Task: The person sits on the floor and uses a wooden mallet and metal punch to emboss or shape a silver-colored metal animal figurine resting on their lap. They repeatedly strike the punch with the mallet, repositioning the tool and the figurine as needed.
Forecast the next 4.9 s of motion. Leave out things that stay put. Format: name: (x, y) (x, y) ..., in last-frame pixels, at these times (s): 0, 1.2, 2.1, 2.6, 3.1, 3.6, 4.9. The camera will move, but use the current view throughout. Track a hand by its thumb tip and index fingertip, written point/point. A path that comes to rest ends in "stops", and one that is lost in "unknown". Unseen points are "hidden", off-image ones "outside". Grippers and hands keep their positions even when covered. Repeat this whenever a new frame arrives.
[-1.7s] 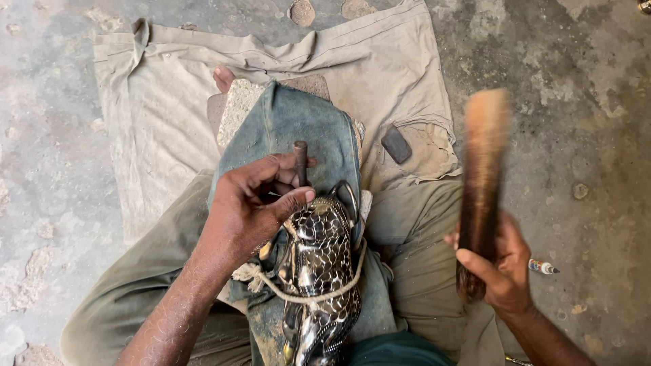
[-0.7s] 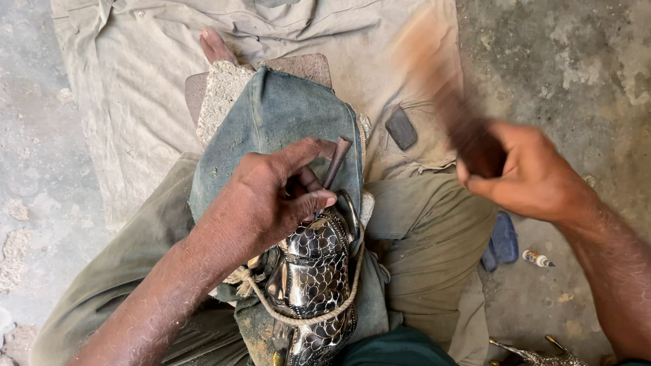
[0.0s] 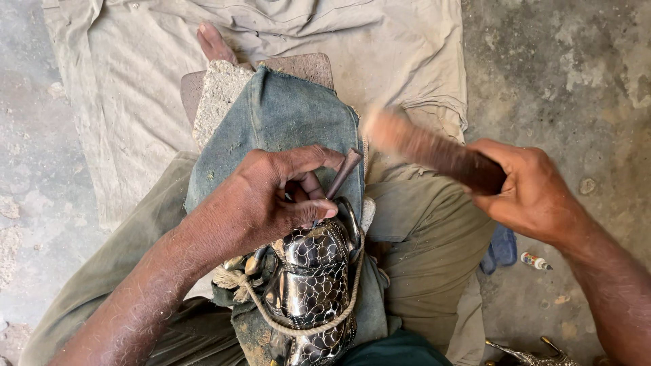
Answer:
wooden mallet stick: (448, 158) (507, 123) (571, 135) (443, 118) (398, 108) (368, 119) (443, 79)
metal punch: (340, 180) (350, 183) (316, 179) (300, 174) (298, 176) stops
left hand: (337, 214)/(350, 162) (340, 218)/(361, 166) (318, 220)/(308, 188) (310, 210)/(296, 165) (310, 211)/(297, 168) (312, 213)/(295, 168) (312, 217)/(294, 170)
right hand: (462, 190)/(455, 162) (466, 202)/(466, 179) (504, 201)/(526, 148) (471, 190)/(475, 117) (443, 170)/(429, 109) (422, 161)/(412, 98) (427, 170)/(421, 95)

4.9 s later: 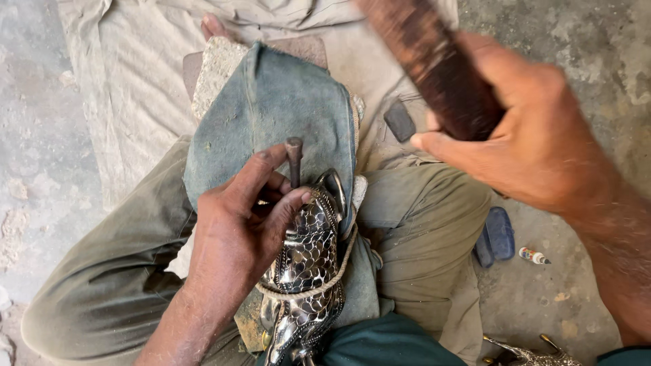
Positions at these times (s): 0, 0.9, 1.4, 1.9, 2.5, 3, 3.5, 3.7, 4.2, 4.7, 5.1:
wooden mallet stick: (432, 61) (430, 58) (369, 108) (360, 128) (399, 89) (378, 138) (576, 95) (513, 60) (439, 81) (437, 123) (414, 253)
metal punch: (294, 164) (298, 166) (302, 167) (304, 171) (308, 168) (307, 176) (299, 158) (309, 152) (304, 154) (307, 167) hidden
left hand: (307, 200)/(290, 154) (310, 203)/(293, 158) (312, 205)/(296, 163) (314, 205)/(299, 161) (316, 204)/(304, 158) (315, 204)/(304, 158) (314, 192)/(299, 152) (316, 189)/(300, 144) (316, 191)/(301, 147) (313, 194)/(299, 151) (268, 294)/(253, 274)
right hand: (418, 151)/(411, 77) (426, 148)/(418, 99) (413, 147)/(387, 89) (426, 154)/(417, 100) (411, 150)/(394, 79) (446, 170)/(434, 107) (493, 153)/(521, 100) (497, 138)/(517, 87) (478, 154)/(471, 91) (484, 178)/(488, 120) (407, 274)/(411, 236)

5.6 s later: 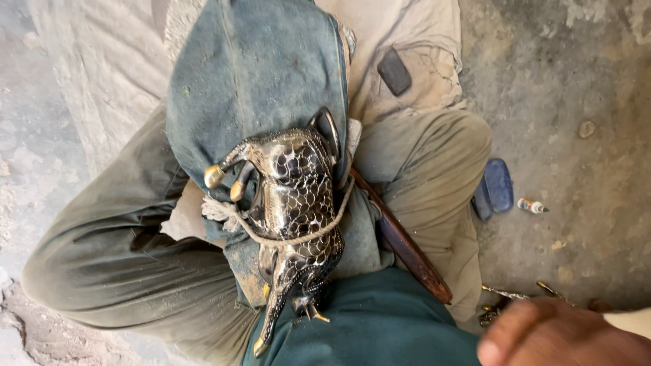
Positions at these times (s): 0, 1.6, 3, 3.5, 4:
wooden mallet stick: (399, 239) (399, 239) (399, 239) (399, 239) (406, 223)
metal punch: hidden (257, 273) hidden hidden (250, 120)
left hand: (286, 285)/(278, 271) (316, 229)/(307, 210) (230, 300)/(227, 278) (179, 251)/(170, 224) (260, 148)/(261, 126)
right hand: (527, 339)/(515, 331) (351, 214)/(355, 219) unknown

